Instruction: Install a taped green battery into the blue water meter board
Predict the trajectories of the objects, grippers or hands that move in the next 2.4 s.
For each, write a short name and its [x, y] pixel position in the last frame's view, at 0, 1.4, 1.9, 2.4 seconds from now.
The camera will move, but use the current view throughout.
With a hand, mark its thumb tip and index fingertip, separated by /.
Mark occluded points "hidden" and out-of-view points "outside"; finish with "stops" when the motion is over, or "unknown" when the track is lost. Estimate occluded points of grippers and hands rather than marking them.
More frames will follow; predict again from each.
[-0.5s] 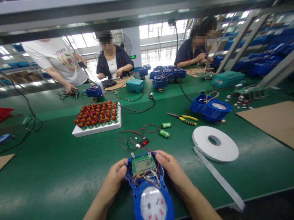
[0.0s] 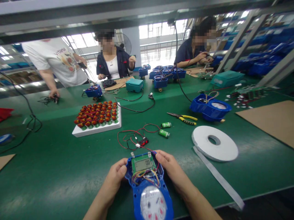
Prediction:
green cylindrical battery with wires: hidden hidden [99, 120] [50, 90]
left hand: [126, 165]/[136, 162] [95, 140]/[97, 137] [102, 114]/[100, 116] [31, 81]/[37, 83]
right hand: [154, 154]/[149, 159] [200, 150]/[198, 141] unknown

